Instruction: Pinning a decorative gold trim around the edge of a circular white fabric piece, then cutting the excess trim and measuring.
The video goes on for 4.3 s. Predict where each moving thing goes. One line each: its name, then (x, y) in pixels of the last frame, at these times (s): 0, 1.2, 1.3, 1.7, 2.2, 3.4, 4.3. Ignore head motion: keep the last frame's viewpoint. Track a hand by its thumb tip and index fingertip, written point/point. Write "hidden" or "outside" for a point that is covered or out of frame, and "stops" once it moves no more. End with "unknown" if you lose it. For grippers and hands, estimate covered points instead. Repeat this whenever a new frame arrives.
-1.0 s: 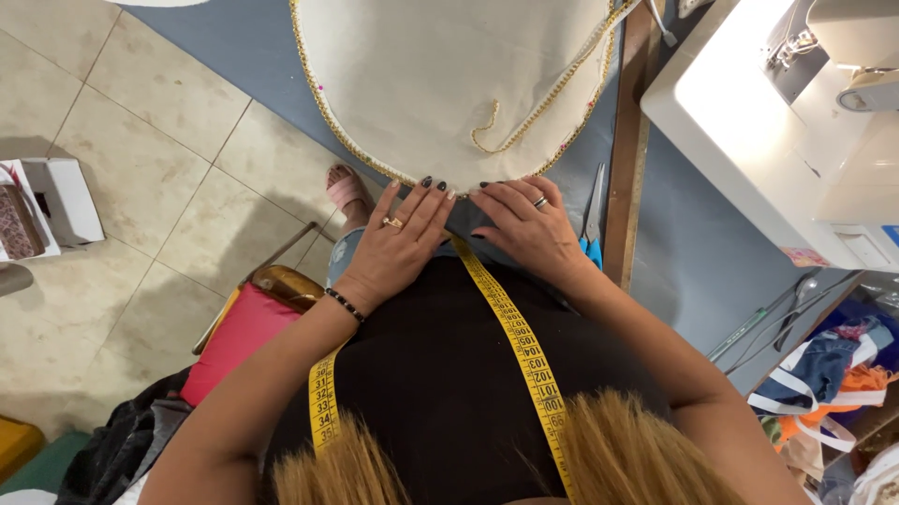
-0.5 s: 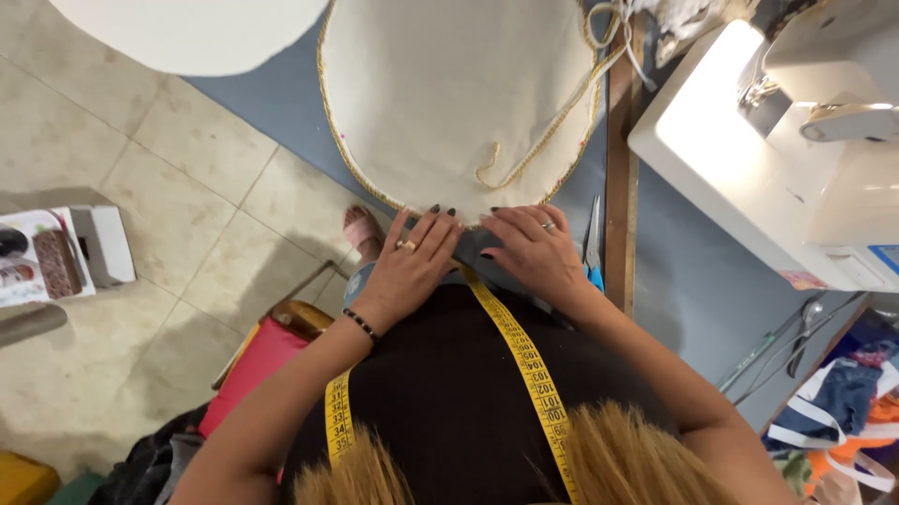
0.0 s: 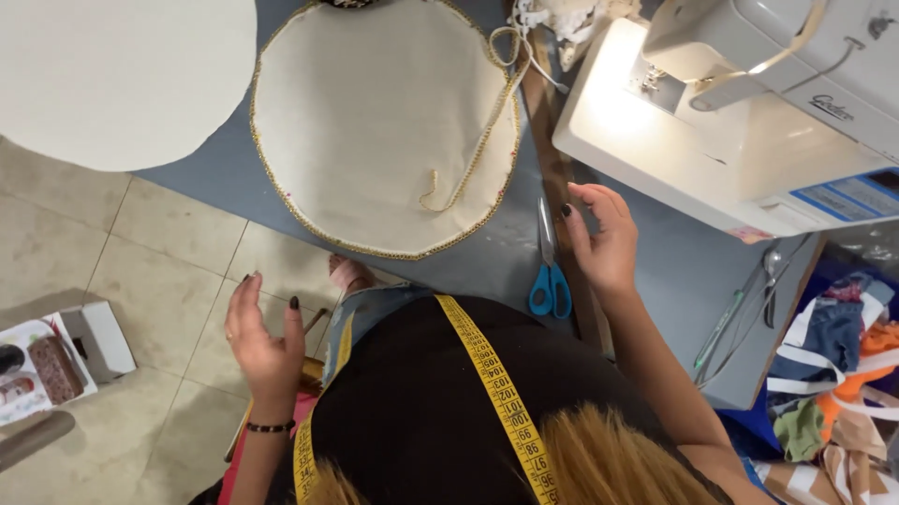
loose length of gold trim: (487, 129) (573, 2) (534, 47) (513, 152) outside hidden hidden
long wooden ruler: (560, 194) (560, 194) (560, 194) (560, 194) (560, 194) (567, 195) (510, 257)
left hand: (292, 302)/(260, 275) (317, 148)/(291, 84) (364, 144)/(347, 92) (531, 69)/(512, 85) outside (260, 138)/(244, 123) (484, 235)/(527, 225)
right hand: (566, 209)/(570, 189) (603, 137)/(607, 130) (577, 148)/(570, 145) (478, 209)/(454, 204) (540, 87)/(540, 60) (555, 240)/(578, 230) (574, 352)/(585, 313)

